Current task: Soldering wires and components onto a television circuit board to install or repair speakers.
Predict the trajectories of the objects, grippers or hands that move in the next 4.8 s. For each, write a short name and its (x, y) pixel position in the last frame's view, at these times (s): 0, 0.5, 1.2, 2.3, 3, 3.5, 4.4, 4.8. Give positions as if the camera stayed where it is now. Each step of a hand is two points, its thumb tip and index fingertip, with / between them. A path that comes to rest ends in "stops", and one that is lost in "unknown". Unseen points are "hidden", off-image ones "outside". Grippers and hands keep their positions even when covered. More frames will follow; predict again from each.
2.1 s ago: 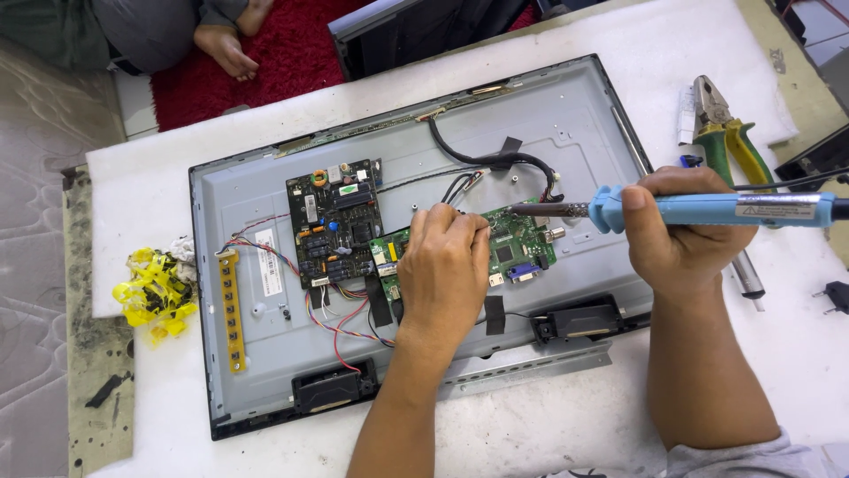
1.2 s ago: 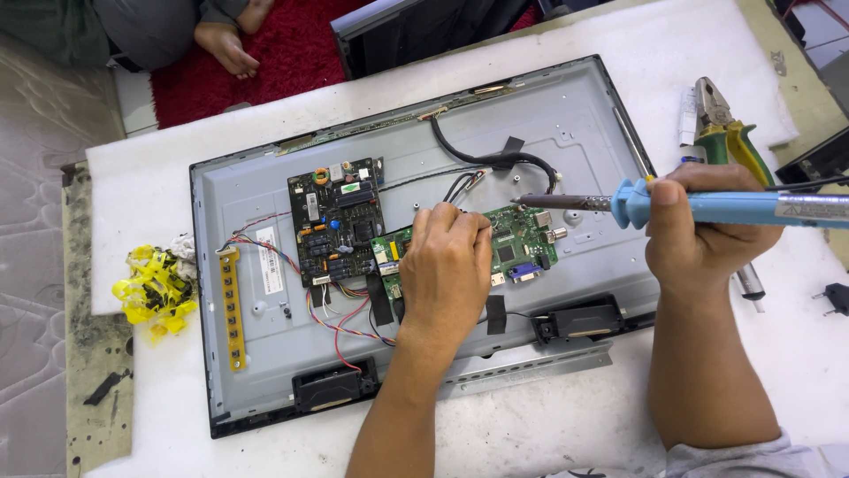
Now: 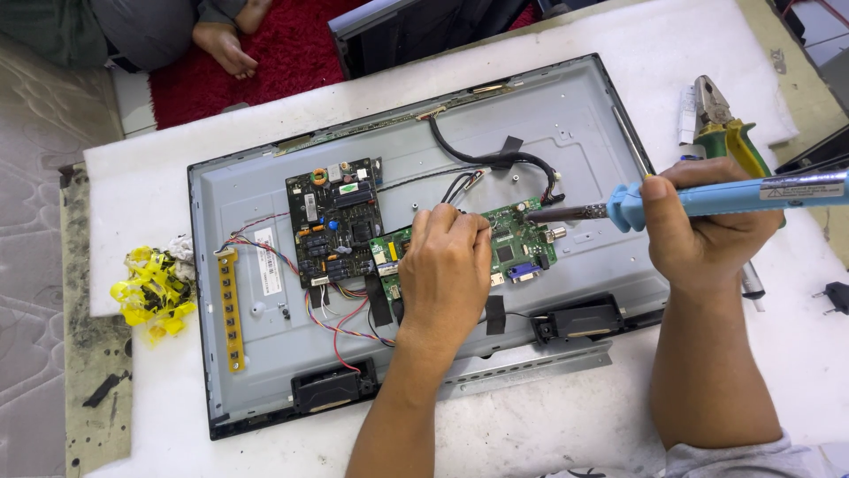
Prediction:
light blue soldering iron: (690, 200) (690, 200) (691, 204) (686, 207) (686, 207) (675, 212) stops
right hand: (651, 175)/(661, 184) (650, 176)/(662, 184) (653, 177)/(666, 187) (646, 180)/(659, 190) (645, 179)/(658, 189) (633, 188)/(648, 196) (629, 188)/(640, 198) (636, 185)/(644, 192)

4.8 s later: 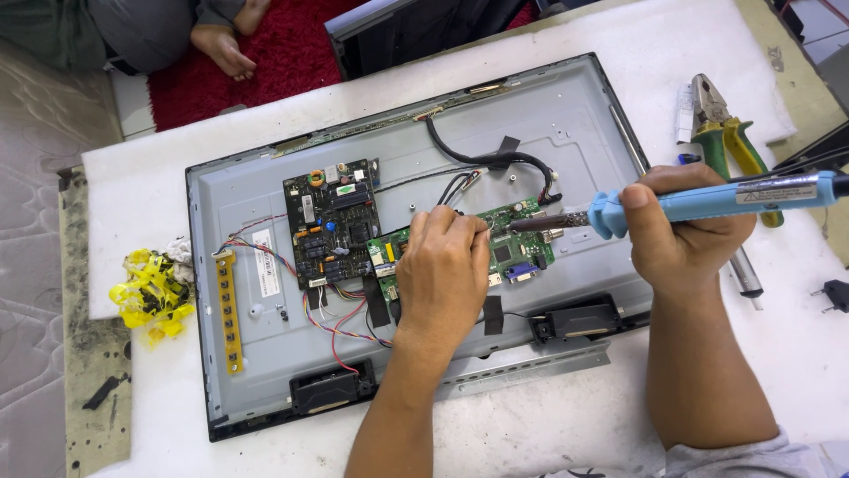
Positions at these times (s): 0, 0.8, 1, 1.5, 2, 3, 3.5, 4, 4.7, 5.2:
light blue soldering iron: (670, 207) (652, 207) (662, 198) (652, 196) (647, 193) (651, 201) (641, 195) (649, 186) (673, 175) (677, 175)
left hand: (483, 234)/(481, 233) (468, 229)/(468, 232) (466, 233)/(464, 231) stops
right hand: (631, 184)/(639, 191) (614, 187)/(617, 198) (627, 176)/(625, 192) (617, 176)/(616, 192) (616, 173)/(611, 191) (617, 183)/(612, 198) (605, 180)/(604, 192) (613, 167)/(615, 182) (640, 151)/(637, 173) (644, 151)/(641, 173)

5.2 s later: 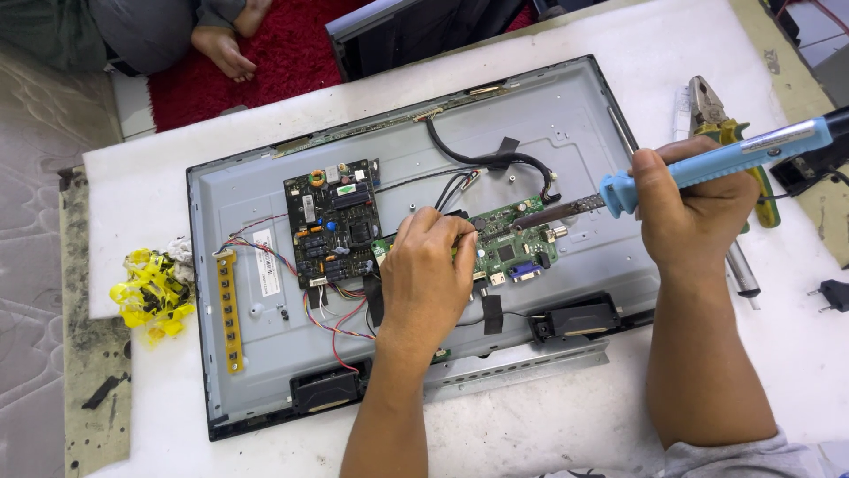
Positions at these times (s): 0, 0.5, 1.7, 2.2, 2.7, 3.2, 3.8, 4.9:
light blue soldering iron: (675, 175) (674, 178) (669, 178) (669, 183) (659, 192) (648, 195) (661, 183) (679, 191)
left hand: (470, 238)/(468, 236) (471, 237)/(468, 238) (474, 236)/(471, 238) (475, 236)/(471, 237) (474, 235)/(471, 237) (473, 235)/(471, 238) (473, 235)/(471, 237) (451, 228)/(448, 230)
right hand: (643, 152)/(640, 173) (643, 150)/(636, 174) (637, 154)/(635, 178) (640, 156)/(632, 181) (628, 166)/(620, 189) (614, 172)/(611, 193) (630, 158)/(625, 177) (652, 165)/(637, 183)

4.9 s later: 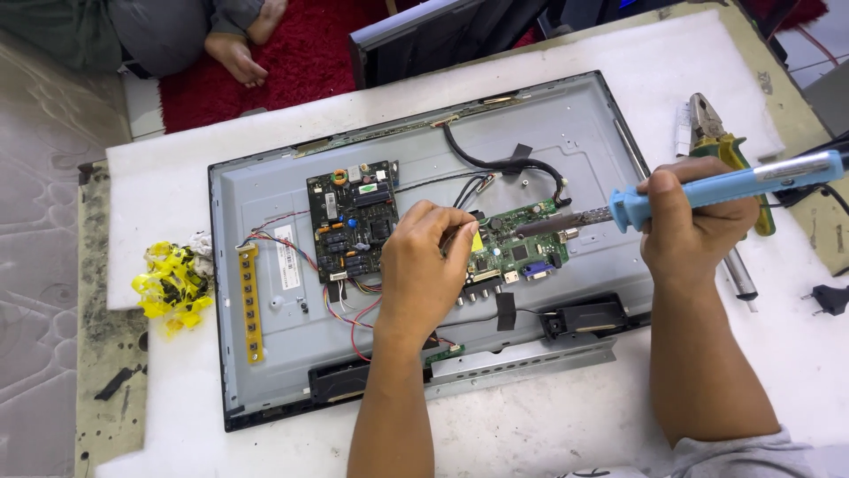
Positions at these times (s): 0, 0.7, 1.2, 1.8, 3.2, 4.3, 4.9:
light blue soldering iron: (687, 195) (664, 256) (677, 249) (685, 242) (663, 237) (669, 239) (691, 248)
left hand: (471, 226)/(468, 228) (431, 231)/(441, 217) (425, 229)/(430, 213) (404, 244)/(413, 229) (473, 304)/(402, 230) (482, 303)/(380, 234) (436, 280)/(418, 288)
right hand: (662, 170)/(647, 187) (644, 230)/(646, 233) (676, 222)/(656, 234) (699, 219)/(668, 226) (700, 218)/(646, 218) (730, 227)/(652, 225) (766, 238)/(701, 230)

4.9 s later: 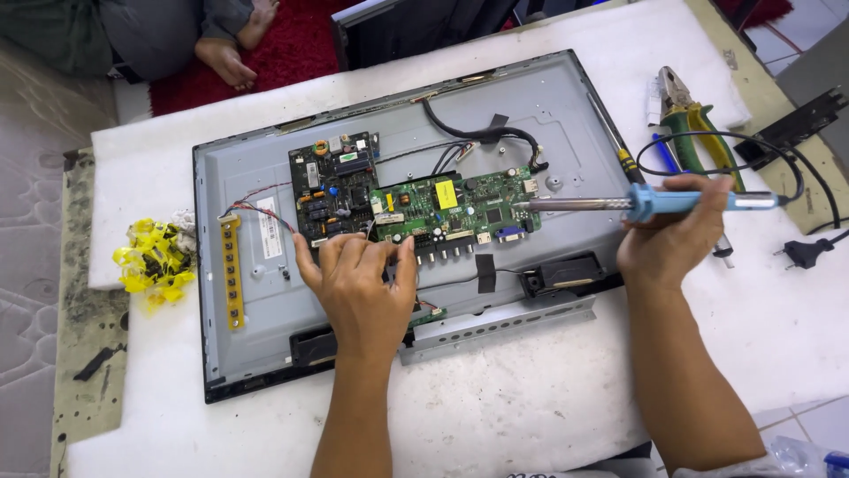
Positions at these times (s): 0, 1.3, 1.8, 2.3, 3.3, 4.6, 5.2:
light blue soldering iron: (659, 202) hidden (828, 126) (846, 129) (733, 140) stops
green TV main circuit board: (454, 215) (454, 215) (454, 215) (454, 215) (454, 215) (460, 154) (437, 171)
left hand: (412, 242)/(395, 251) (433, 271)/(364, 212) (434, 270)/(371, 210) (434, 270)/(372, 212) (444, 270)/(371, 212) (366, 184)/(319, 137) (387, 188)/(388, 183)

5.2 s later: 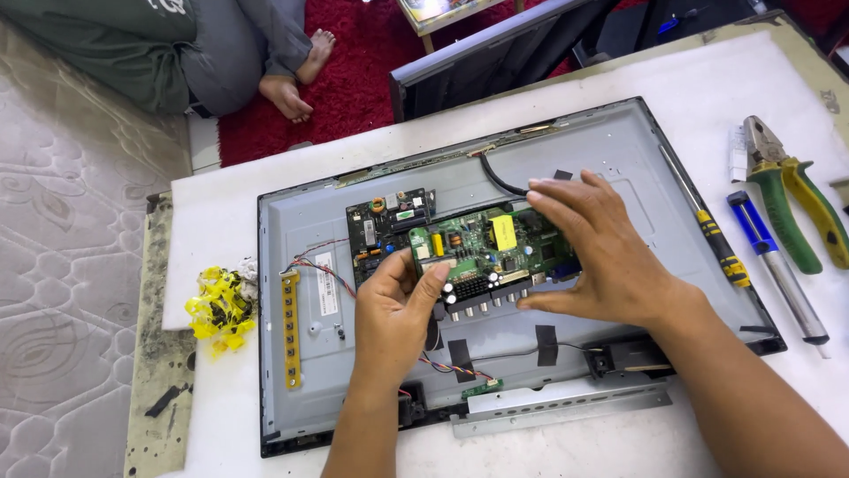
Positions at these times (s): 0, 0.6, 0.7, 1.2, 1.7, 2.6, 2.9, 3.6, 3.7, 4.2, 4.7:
green TV main circuit board: (499, 252) (500, 244) (496, 243) (507, 247) (571, 161) (602, 170) (586, 157) (561, 172) (568, 162) (574, 156) (565, 152)
wire harness with blue block: hidden hidden hidden hidden (456, 278) (453, 276) (466, 273) (475, 282) (472, 280) (449, 275) (454, 274)
left hand: (446, 267)/(446, 257) (431, 269)/(428, 246) (426, 267)/(424, 246) (422, 269)/(406, 231) (429, 264)/(372, 218) (436, 277)/(435, 248) (459, 287)/(465, 249) (470, 296)/(461, 285) (464, 295)/(457, 282) (436, 284)/(429, 276) (449, 289)/(454, 247)
right hand: (520, 305)/(530, 199) (549, 245)/(559, 205) (554, 248)/(560, 199) (587, 194)/(570, 184) (667, 141)/(651, 137) (711, 124)/(691, 126) (694, 130)/(677, 130) (658, 140)/(645, 139) (667, 137)/(655, 135) (673, 134)/(664, 131) (663, 137)/(652, 132)

